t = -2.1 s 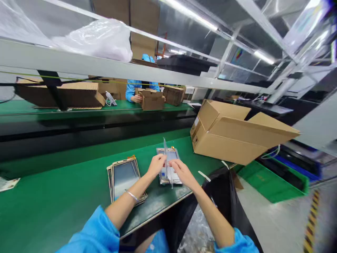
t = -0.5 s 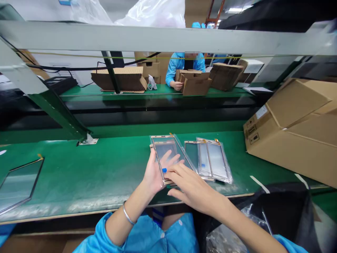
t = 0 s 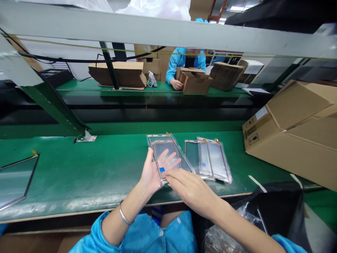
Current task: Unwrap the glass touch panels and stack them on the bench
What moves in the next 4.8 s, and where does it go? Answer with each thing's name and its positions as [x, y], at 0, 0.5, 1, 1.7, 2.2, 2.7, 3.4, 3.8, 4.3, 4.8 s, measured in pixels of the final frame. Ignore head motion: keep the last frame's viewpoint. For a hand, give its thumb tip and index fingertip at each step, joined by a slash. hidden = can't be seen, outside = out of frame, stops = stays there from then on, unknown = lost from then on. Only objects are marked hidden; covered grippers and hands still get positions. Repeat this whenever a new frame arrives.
glass touch panel with blue tab: [168, 157] [167, 158] [164, 176] [167, 179] [162, 185] [158, 191] [159, 203] [154, 211] [152, 212] [151, 205]
clear plastic film: [168, 157] [167, 158] [214, 145] [173, 165] [240, 178] [247, 224] hidden hidden hidden hidden
thin adhesive backing strip: hidden hidden hidden hidden hidden hidden [169, 168] [175, 187] [173, 177] [184, 165]
left hand: [151, 147]/[168, 150] [150, 148]/[167, 150] [160, 183]/[159, 174] [159, 184]/[144, 160] unknown
right hand: [172, 182]/[165, 181] [170, 185]/[164, 184] [244, 143]/[245, 146] [179, 159]/[181, 162] [270, 198]/[261, 202] [226, 209]/[227, 212] [189, 176]/[188, 188] [174, 180]/[170, 183] [178, 184]/[174, 190] [183, 172]/[178, 172]

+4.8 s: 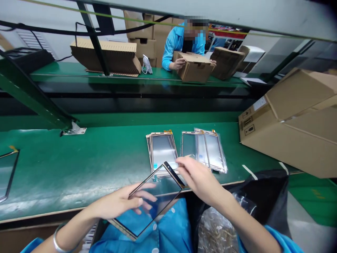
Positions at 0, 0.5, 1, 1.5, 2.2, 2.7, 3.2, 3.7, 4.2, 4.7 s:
glass touch panel with blue tab: [147, 200] [154, 200] [155, 177] [162, 201] [154, 176] [160, 170] [149, 160] [150, 164] [154, 169] [158, 177]
thin adhesive backing strip: [182, 159] [181, 155] [239, 195] hidden hidden hidden hidden hidden hidden hidden
thin adhesive backing strip: hidden hidden hidden hidden [146, 207] [157, 205] [153, 188] [160, 198] [161, 186] [243, 173]
left hand: [145, 199]/[156, 185] [150, 204]/[160, 189] [154, 177]/[157, 172] [155, 206]/[170, 195] [148, 174]/[154, 164] [151, 176]/[157, 163] [141, 162]/[143, 151] [142, 175]/[144, 158] [147, 174]/[152, 162] [152, 181]/[155, 165]
right hand: [181, 167]/[176, 166] [173, 167]/[172, 176] [239, 202]/[239, 204] [185, 177]/[183, 181] unknown

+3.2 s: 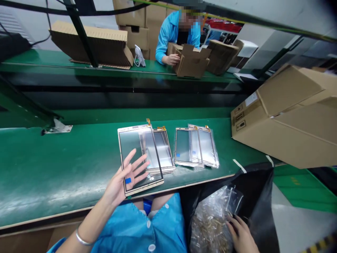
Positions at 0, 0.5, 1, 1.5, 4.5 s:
glass touch panel with blue tab: [140, 159] [141, 164] [143, 170] [149, 177] outside
thin adhesive backing strip: [145, 188] [152, 198] [151, 187] [234, 171] hidden
left hand: [132, 161]/[134, 149] [132, 176]/[134, 157] [137, 175]/[143, 161] [143, 181]/[147, 164] [27, 152]/[29, 145]
right hand: [228, 212]/[228, 214] [173, 189]/[171, 190] [158, 193]/[158, 200] [253, 167]/[235, 160] [181, 173]/[177, 171]

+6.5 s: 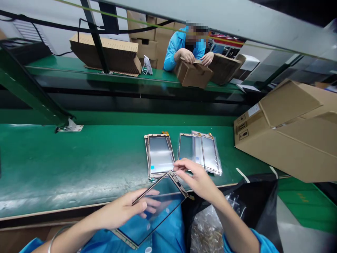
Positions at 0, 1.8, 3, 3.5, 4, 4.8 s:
glass touch panel with teal tab: [150, 209] [142, 200] [142, 161] [141, 165] [149, 178] [138, 166]
left hand: [150, 201]/[159, 192] [142, 186]/[151, 180] [134, 159]/[136, 148] [130, 167]/[137, 152] [138, 168]/[152, 164] [132, 174]/[134, 158]
right hand: [178, 170]/[173, 169] [211, 171]/[211, 170] [216, 214]/[209, 212] [169, 187]/[169, 192] [156, 162]/[159, 170] [170, 190]/[168, 194]

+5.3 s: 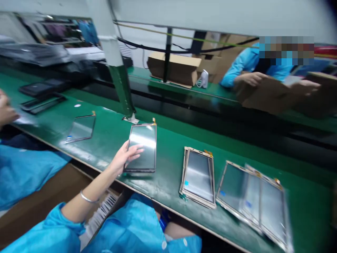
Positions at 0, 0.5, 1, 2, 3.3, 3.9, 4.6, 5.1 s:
glass touch panel with teal tab: [142, 148] [114, 139] stops
glass touch panel with blue tab: [240, 193] [240, 193] [250, 189] [204, 181] [208, 201] [204, 204] [186, 192] [193, 197]
clear plastic film: hidden hidden [250, 189] [204, 181] [255, 179] [207, 170] [209, 216] hidden
left hand: [138, 148]/[133, 137] [113, 136]/[107, 126] [219, 194]/[220, 188] [188, 165]/[197, 164] [202, 200]/[201, 183] [192, 201]/[189, 192] [193, 208]/[183, 204] unknown

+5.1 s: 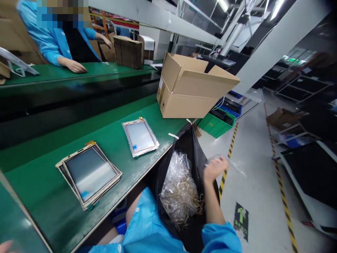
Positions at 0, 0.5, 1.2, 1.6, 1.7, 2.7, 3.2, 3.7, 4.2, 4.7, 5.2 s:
glass touch panel with blue tab: [59, 232] [81, 216] outside outside outside outside outside [48, 222] [55, 215] [37, 225] [29, 233]
clear plastic film: [227, 164] [175, 164] hidden hidden hidden hidden hidden hidden hidden hidden hidden
right hand: [194, 154]/[196, 149] [175, 151]/[174, 151] [96, 189]/[108, 200] [92, 199]/[92, 201] [77, 207]/[78, 211] [109, 176]/[110, 177] [76, 221]/[85, 227] [171, 183]/[176, 188] [105, 216]/[106, 220] [104, 211]/[102, 219] [99, 214]/[101, 219]

